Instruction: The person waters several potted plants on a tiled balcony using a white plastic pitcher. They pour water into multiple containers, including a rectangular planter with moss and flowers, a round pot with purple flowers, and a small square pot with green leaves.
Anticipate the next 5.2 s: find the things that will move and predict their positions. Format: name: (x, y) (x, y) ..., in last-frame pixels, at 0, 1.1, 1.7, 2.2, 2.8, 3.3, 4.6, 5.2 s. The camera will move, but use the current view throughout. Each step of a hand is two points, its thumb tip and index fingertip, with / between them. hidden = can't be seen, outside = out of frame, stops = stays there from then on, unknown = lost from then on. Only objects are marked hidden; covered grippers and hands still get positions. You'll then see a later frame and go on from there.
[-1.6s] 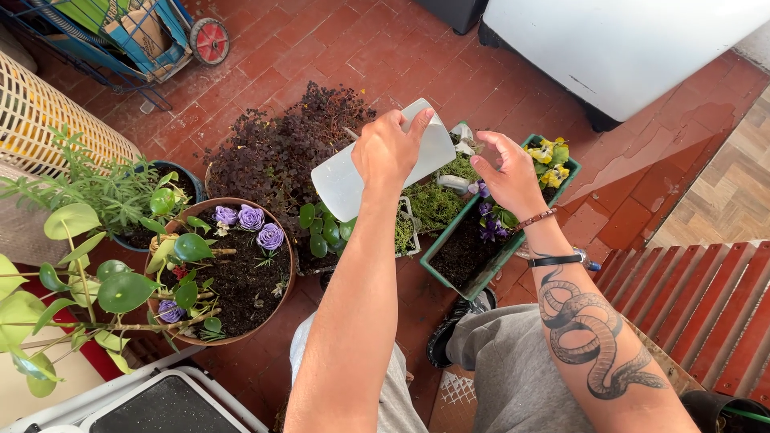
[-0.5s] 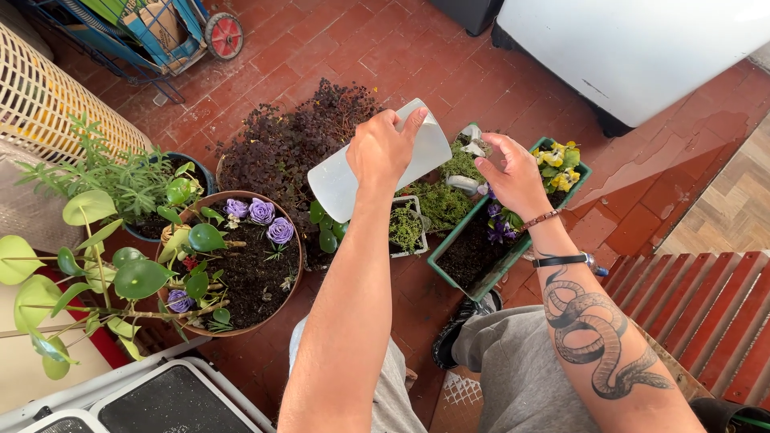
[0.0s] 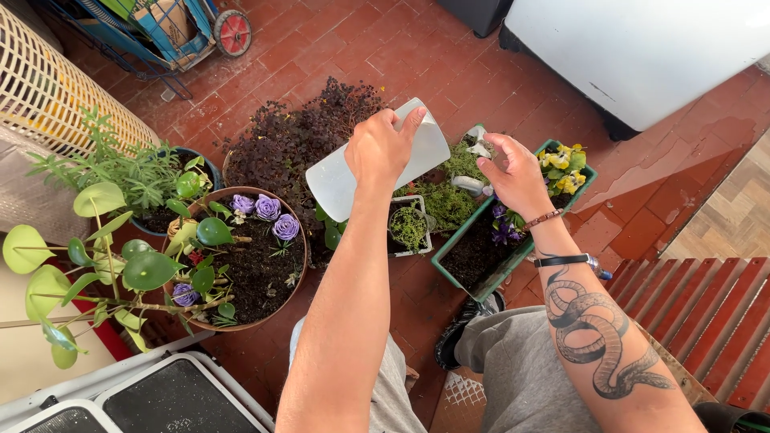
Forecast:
white plastic pitcher: (378, 160) (356, 165) (346, 168) (334, 170) (317, 175) (305, 177) (266, 192) (250, 198)
left hand: (419, 109)/(393, 144) (396, 112)/(372, 147) (383, 113)/(360, 149) (369, 115)/(349, 153) (350, 118)/(329, 156) (337, 121)/(319, 159) (290, 133)/(281, 171) (272, 139)/(263, 176)
right hand: (478, 160)/(485, 139) (460, 161)/(466, 138) (448, 162)/(453, 140) (439, 164)/(442, 141) (425, 166)/(429, 143) (415, 168)/(417, 146) (375, 177)/(377, 154) (364, 181)/(365, 158)

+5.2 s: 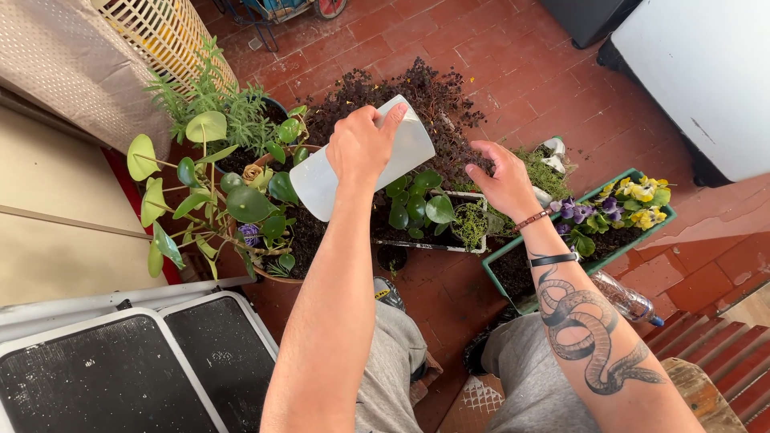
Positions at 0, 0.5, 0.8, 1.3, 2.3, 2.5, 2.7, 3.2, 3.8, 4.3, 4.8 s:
white plastic pitcher: (362, 158) (350, 164) (344, 168) (337, 175) (351, 173) (353, 173) (357, 172) (367, 166) (379, 161) (393, 158) (403, 157)
left hand: (401, 104)/(378, 139) (385, 109)/(364, 146) (378, 114)/(358, 149) (371, 121)/(350, 154) (390, 117)/(367, 152) (392, 117)/(369, 151) (396, 116)/(372, 150) (408, 113)/(382, 147) (423, 113)/(395, 146) (441, 112)/(411, 144) (453, 113)/(423, 143)
right hand: (467, 167)/(472, 144) (469, 167)/(474, 145) (468, 167)/(473, 145) (464, 172)/(467, 150) (473, 182)/(472, 161) (475, 183)/(473, 162) (477, 183)/(477, 163) (487, 182)/(487, 160) (497, 182)/(497, 159) (509, 183)/(510, 159) (521, 183)/(522, 160)

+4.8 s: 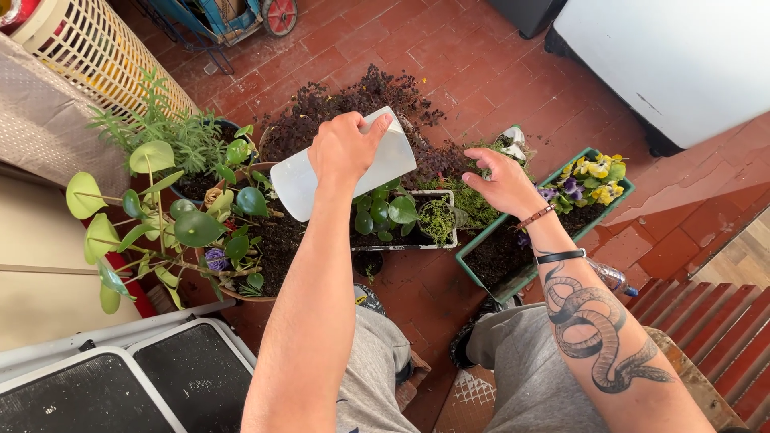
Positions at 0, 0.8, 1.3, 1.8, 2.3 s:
white plastic pitcher: (343, 164) (358, 163) (368, 162) (376, 160) (383, 159)
left hand: (385, 116)/(361, 147) (402, 116)/(378, 146) (415, 115)/(390, 145) (425, 114)/(397, 144) (434, 115)/(403, 140)
right hand: (466, 175)/(466, 152) (479, 175)/(480, 152) (487, 176)/(487, 153) (492, 174)/(493, 152) (500, 172)/(501, 149)

